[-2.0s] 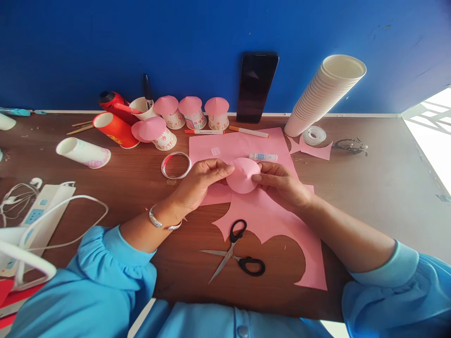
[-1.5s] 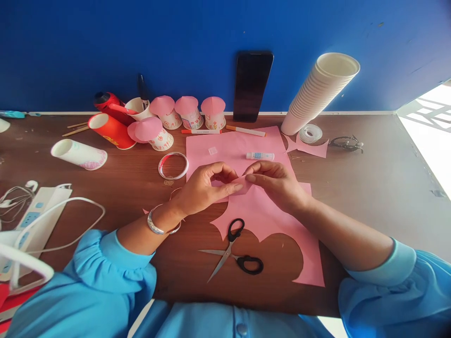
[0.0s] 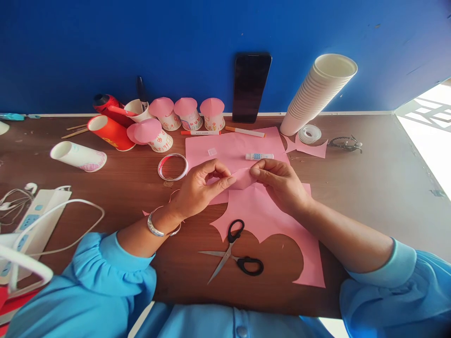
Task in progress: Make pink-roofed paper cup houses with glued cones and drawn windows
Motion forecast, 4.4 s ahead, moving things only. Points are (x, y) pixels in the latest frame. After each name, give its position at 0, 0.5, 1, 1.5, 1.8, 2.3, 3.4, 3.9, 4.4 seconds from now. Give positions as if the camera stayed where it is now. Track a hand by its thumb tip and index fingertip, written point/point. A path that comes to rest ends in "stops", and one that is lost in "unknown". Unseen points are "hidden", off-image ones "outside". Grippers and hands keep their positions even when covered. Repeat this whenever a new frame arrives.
pink paper cone: (242, 177) (242, 178) (242, 177) (242, 178) (242, 182) (239, 179) (235, 174) (216, 155) (198, 144)
left hand: (240, 178)/(227, 183) (241, 179)/(229, 181) (240, 178)/(229, 182) (241, 181)/(235, 172) (242, 179)/(231, 184) (233, 169)/(228, 178) (225, 168)/(222, 175) (207, 161)/(205, 164) (191, 144)/(189, 141)
right hand: (250, 170)/(254, 176) (250, 170)/(252, 177) (250, 169)/(254, 177) (247, 171)/(253, 179) (249, 167)/(249, 183) (245, 174)/(250, 183) (247, 175)/(251, 181) (243, 176)/(241, 174) (238, 185)/(236, 185)

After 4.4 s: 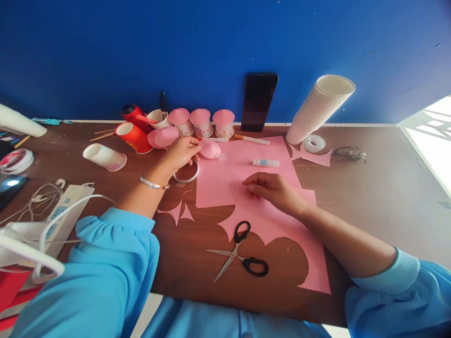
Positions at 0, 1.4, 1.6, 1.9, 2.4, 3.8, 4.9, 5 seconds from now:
white glue stick: (266, 162) (246, 171) (246, 172) (247, 175) (261, 151) (246, 149) stops
black-handled scissors: (234, 253) (234, 253) (234, 253) (234, 253) (234, 253) (234, 253) (238, 243) (238, 239)
pink paper sheet with curved cutouts: (278, 220) (278, 220) (278, 220) (278, 220) (278, 220) (275, 212) (264, 181) (264, 181)
small pink paper scraps: (178, 212) (178, 212) (178, 212) (178, 212) (178, 212) (178, 212) (185, 218) (180, 217)
left hand: (203, 149)/(201, 146) (243, 173)/(240, 168) (242, 176)/(240, 169) (239, 177)/(241, 171) (232, 168)/(238, 160) (253, 248)/(260, 220) (195, 205)/(196, 198) (188, 206)/(186, 196)
right hand: (245, 187)/(244, 188) (259, 173)/(250, 167) (257, 176)/(249, 170) (254, 178)/(248, 178) (263, 155)/(259, 150) (268, 218)/(263, 195) (249, 249)/(241, 237) (253, 248)/(244, 241)

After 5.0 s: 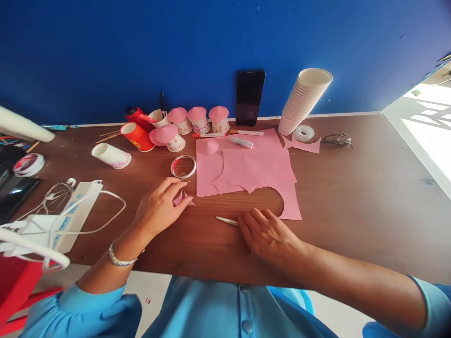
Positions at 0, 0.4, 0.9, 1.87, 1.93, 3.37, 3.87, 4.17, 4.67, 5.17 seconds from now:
black-handled scissors: (237, 223) (281, 166) (294, 157) (297, 161) stops
small pink paper scraps: (183, 199) (185, 200) (197, 169) (293, 144) (293, 144) (298, 147) stops
left hand: (190, 194)/(188, 185) (183, 198)/(185, 197) (202, 172)/(202, 171) (215, 188)/(223, 189) (215, 188)/(223, 189) (188, 170)/(192, 168) (193, 172)/(196, 170) (186, 169)/(190, 169) (189, 174)/(187, 170) (183, 172)/(180, 175)
right hand: (250, 228)/(243, 224) (289, 173)/(278, 168) (280, 158)/(277, 149) (299, 146)/(291, 141) (298, 147)/(290, 141) (254, 265)/(226, 249) unknown

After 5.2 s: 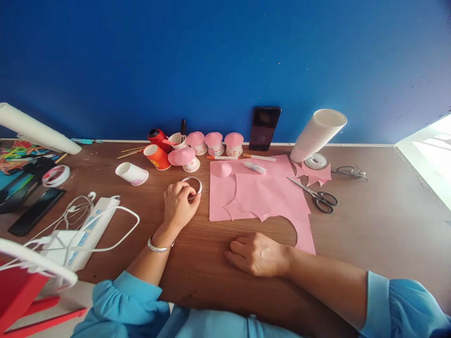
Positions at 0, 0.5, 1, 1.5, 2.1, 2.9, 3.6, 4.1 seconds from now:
plain white paper cup: (329, 120) (329, 120) (329, 120) (330, 117) (340, 105) (258, 186) (253, 188) (246, 190)
left hand: (197, 193)/(194, 196) (215, 179)/(218, 181) (267, 161)/(272, 162) (326, 120)/(321, 128) (329, 103)/(323, 114) (246, 194)/(243, 199) (249, 199)/(245, 180) (245, 204)/(252, 185)
right hand: (234, 254)/(234, 258) (234, 253)/(235, 260) (317, 143)/(364, 107) (305, 128)/(336, 100) (313, 127)/(332, 102) (255, 197)/(257, 179) (261, 195)/(263, 175) (256, 205)/(261, 175)

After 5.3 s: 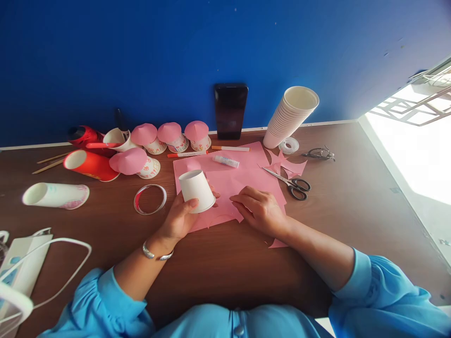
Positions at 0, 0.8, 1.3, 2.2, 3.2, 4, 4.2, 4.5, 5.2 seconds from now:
plain white paper cup: (197, 191) (200, 194) (198, 194) (221, 237) (208, 210) (201, 184) (199, 182) (195, 179) (187, 179)
white marker with orange tip: (235, 148) (235, 148) (236, 146) (243, 197) (262, 178) (266, 176) (257, 185) (229, 275) (236, 209)
orange marker cap: (216, 147) (216, 147) (219, 143) hidden hidden (219, 198) stops
left hand: (199, 199)/(205, 179) (201, 202)/(211, 187) (198, 205)/(212, 185) (215, 272)/(233, 230) (205, 227)/(223, 198) (194, 187)/(208, 178) (192, 184)/(205, 174) (187, 181)/(202, 173) (180, 180)/(194, 168)
right hand: (236, 201)/(231, 201) (248, 168)/(244, 169) (246, 151)/(242, 152) (237, 195)/(235, 201) (258, 170)/(261, 177) (256, 171)/(256, 178) (246, 182)/(246, 194) (214, 275)/(208, 275) (229, 205)/(216, 202)

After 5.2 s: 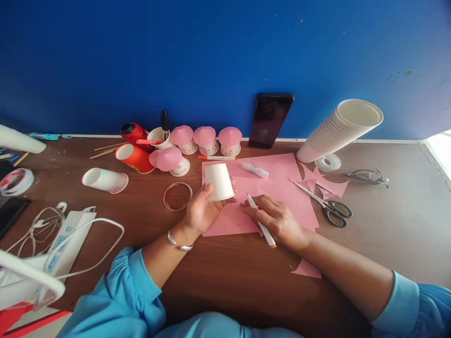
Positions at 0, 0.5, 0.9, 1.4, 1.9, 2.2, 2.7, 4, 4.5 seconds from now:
plain white paper cup: (218, 182) (232, 184) (243, 181) (241, 178) (244, 180) (245, 182) stops
white marker with orange tip: (261, 222) (298, 207) (299, 191) (297, 192) (299, 202) (298, 219) (297, 214) (301, 212) (303, 211)
left hand: (213, 183)/(225, 172) (225, 183)/(236, 175) (238, 184)/(252, 173) (236, 182)/(250, 171) (240, 187)/(253, 175) (239, 190)/(250, 172) (246, 191)/(254, 177) (250, 190)/(256, 177) (245, 184)/(258, 180)
right hand: (257, 216)/(243, 211) (278, 191)/(266, 185) (283, 181)/(278, 183) (283, 185)/(282, 187) (282, 195)/(281, 199) (277, 215)/(275, 210) (275, 211)/(276, 210) (278, 207)/(275, 207) (286, 207)/(274, 201)

